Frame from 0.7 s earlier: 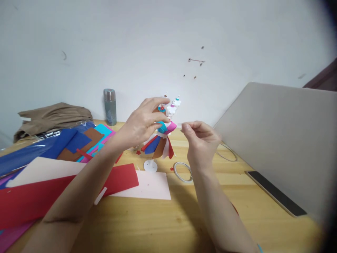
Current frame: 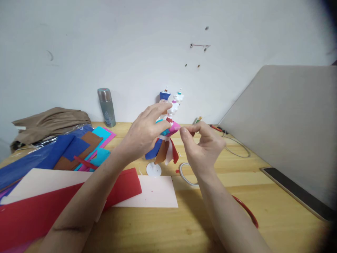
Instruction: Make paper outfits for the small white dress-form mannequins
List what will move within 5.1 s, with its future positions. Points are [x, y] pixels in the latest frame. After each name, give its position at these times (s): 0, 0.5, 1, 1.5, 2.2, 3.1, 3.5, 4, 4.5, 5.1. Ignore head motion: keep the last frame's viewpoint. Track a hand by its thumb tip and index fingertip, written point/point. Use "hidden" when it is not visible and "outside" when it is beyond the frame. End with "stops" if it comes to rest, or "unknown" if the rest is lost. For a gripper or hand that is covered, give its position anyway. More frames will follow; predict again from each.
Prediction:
left hand: [162, 126]/[173, 129] [162, 127]/[169, 133] [164, 128]/[166, 136] [157, 127]/[166, 129] [159, 127]/[171, 131] [161, 128]/[171, 130] [162, 128]/[168, 133] [162, 129]/[169, 134] [163, 129]/[169, 134] [163, 132]/[168, 110]
right hand: [184, 128]/[185, 136] [177, 130]/[177, 138] [172, 132]/[172, 141] [173, 132]/[173, 141] [171, 134]/[171, 142] [172, 132]/[174, 139] [175, 132]/[175, 138] [174, 130]/[174, 139] stops

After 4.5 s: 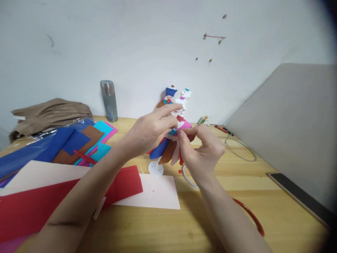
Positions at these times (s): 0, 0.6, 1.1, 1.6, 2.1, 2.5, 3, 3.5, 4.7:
left hand: [171, 126]/[177, 132] [170, 130]/[178, 106] [173, 130]/[181, 111] [173, 129]/[181, 109] [175, 132]/[184, 107] [174, 131]/[183, 106] [175, 130]/[181, 104] [175, 130]/[181, 104] unknown
right hand: [182, 131]/[182, 139] [182, 131]/[182, 140] [181, 131]/[182, 139] [181, 131]/[180, 136] [184, 134]/[186, 140] [182, 136]/[185, 139] [192, 135]/[186, 130] [187, 131]/[186, 134] [185, 132]/[188, 140]

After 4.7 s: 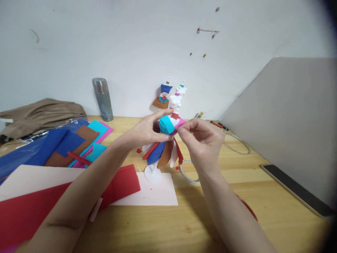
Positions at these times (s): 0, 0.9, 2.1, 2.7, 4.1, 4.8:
right hand: [180, 128]/[183, 137] [178, 128]/[183, 138] [178, 127]/[184, 137] [179, 128]/[182, 136] [174, 134]/[181, 135] [173, 132]/[179, 137]

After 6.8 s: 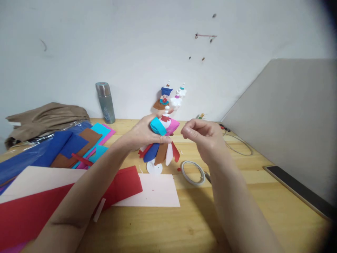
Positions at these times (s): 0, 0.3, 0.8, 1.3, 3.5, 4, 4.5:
white mannequin in multicolored paper dress with turquoise and pink top: [161, 142] [164, 142] [161, 142] [162, 142] [161, 225] [162, 228] [163, 233]
scissors with one red and one yellow handle: [208, 178] [208, 178] [208, 178] [208, 178] [216, 226] [217, 230] [218, 231]
left hand: [175, 141]/[176, 113] [177, 141]/[176, 111] [164, 141]/[174, 115] [167, 140]/[174, 116] [173, 215]/[178, 206] [173, 220]/[179, 207] [175, 225]/[182, 210]
right hand: [180, 126]/[187, 137] [172, 133]/[180, 143] [168, 134]/[178, 144] [180, 132]/[177, 131] [198, 211]/[194, 202] [201, 217]/[194, 206] [206, 220]/[198, 211]

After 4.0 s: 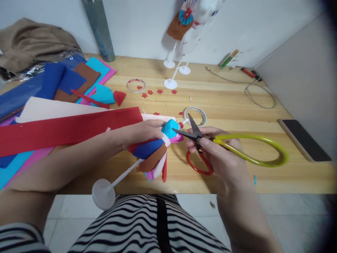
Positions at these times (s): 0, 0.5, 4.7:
white mannequin in multicolored paper dress with turquoise and pink top: [158, 146] [158, 150] [160, 154]
scissors with one red and one yellow handle: [213, 143] [213, 144] [221, 155]
left hand: [169, 141]/[176, 135] [170, 144]/[179, 137] [176, 152]/[179, 145]
right hand: [198, 138]/[193, 132] [202, 140]/[195, 136] [211, 153]/[202, 146]

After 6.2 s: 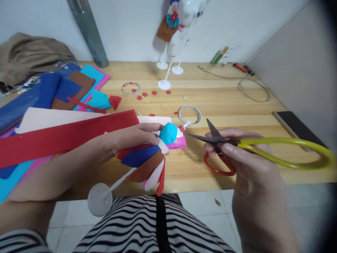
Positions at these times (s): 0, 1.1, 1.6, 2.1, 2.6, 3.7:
white mannequin in multicolored paper dress with turquoise and pink top: hidden [168, 111] [163, 115] [148, 115] [149, 108] [150, 58]
scissors with one red and one yellow handle: [232, 146] [184, 142] stops
right hand: [218, 145]/[209, 135] [246, 71]/[218, 70] [189, 32]/[193, 59] unknown

